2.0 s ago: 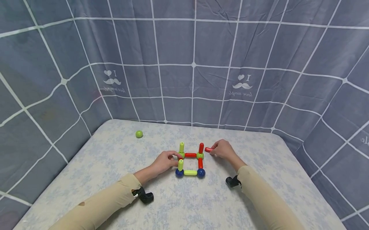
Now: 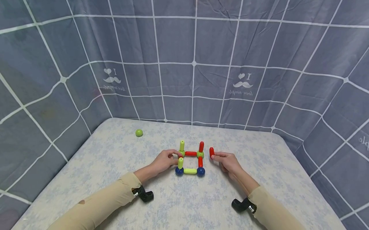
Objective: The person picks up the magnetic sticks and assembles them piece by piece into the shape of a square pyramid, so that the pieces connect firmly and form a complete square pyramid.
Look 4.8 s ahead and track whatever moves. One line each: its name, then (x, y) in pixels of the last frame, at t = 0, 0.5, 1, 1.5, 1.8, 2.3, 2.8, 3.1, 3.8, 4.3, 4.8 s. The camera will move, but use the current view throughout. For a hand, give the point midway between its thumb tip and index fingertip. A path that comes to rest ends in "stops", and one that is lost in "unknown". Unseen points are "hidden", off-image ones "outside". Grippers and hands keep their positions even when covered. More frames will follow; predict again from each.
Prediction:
red magnetic stick: (212, 153) (209, 156) (202, 160) (201, 162) (202, 163) (202, 163) (201, 163) (199, 162) stops
left hand: (180, 159) (180, 159) (180, 159) (179, 159) (179, 159) (177, 163) (181, 165) (182, 164) (184, 163) (184, 162) (177, 150)
right hand: (210, 156) (206, 159) (200, 163) (200, 166) (200, 166) (200, 166) (199, 166) (197, 166) (196, 166) (195, 165) (203, 152)

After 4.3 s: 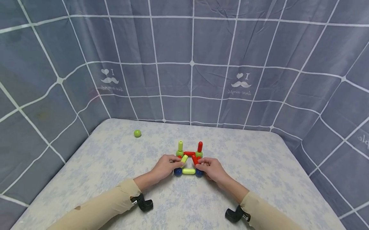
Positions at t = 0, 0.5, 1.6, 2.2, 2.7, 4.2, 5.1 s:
lime green magnetic stick: (180, 146) (180, 146) (182, 147) (184, 149) (185, 151) stops
red magnetic stick: (200, 147) (200, 147) (198, 147) (196, 150) stops
left hand: (182, 163) (175, 150) (181, 147) (183, 150) (183, 152) (182, 152) (182, 162)
right hand: (193, 165) (202, 153) (197, 148) (193, 152) (192, 153) (194, 152) (195, 162)

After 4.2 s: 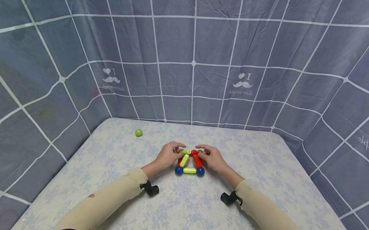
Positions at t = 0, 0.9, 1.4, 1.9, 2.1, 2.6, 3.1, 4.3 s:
left hand: (183, 151) (184, 161) (184, 161) (183, 159) (178, 156) (156, 141) (145, 131) (137, 131)
right hand: (195, 151) (196, 161) (195, 162) (196, 159) (198, 158) (200, 157) (199, 159) (199, 161)

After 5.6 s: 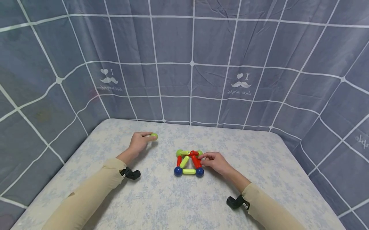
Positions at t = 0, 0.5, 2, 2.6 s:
green magnetic ball: (154, 137) (169, 139) (191, 152) (191, 152)
left hand: (153, 135) (168, 139) (191, 152) (187, 152)

